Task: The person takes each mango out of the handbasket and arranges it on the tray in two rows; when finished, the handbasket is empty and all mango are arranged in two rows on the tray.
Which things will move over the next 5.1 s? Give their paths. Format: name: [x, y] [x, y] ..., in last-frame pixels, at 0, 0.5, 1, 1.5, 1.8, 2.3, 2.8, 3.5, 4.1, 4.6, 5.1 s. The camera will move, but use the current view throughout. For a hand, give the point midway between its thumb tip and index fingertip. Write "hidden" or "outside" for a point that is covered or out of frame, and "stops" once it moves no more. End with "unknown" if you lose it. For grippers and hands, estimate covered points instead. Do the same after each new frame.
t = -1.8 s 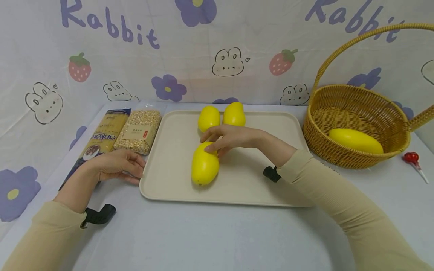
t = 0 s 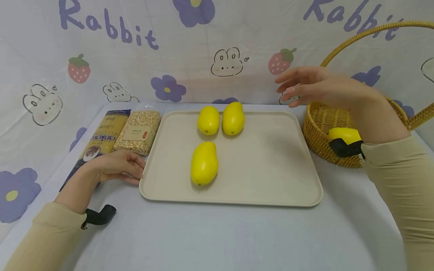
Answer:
yellow mango: [351, 138] [351, 138] [351, 138] [351, 138] [351, 138] [351, 138] [354, 141] [353, 139] [355, 103] [328, 96] [299, 105]
right hand: [278, 93] [315, 85] [331, 91] [337, 107] [338, 115] [334, 125] [332, 131] [332, 131] [340, 96] [315, 91] [287, 102]

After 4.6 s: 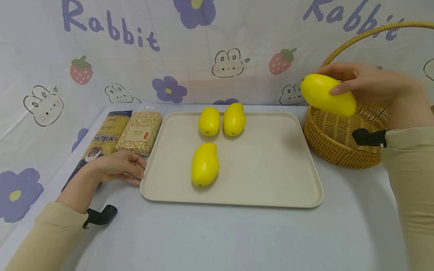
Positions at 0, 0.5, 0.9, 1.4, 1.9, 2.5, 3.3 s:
yellow mango: [328, 95] [299, 104] [283, 117] [263, 134] [248, 146] [243, 158] [238, 164]
right hand: [315, 91] [287, 102] [271, 113] [255, 130] [242, 140] [238, 149] [234, 153]

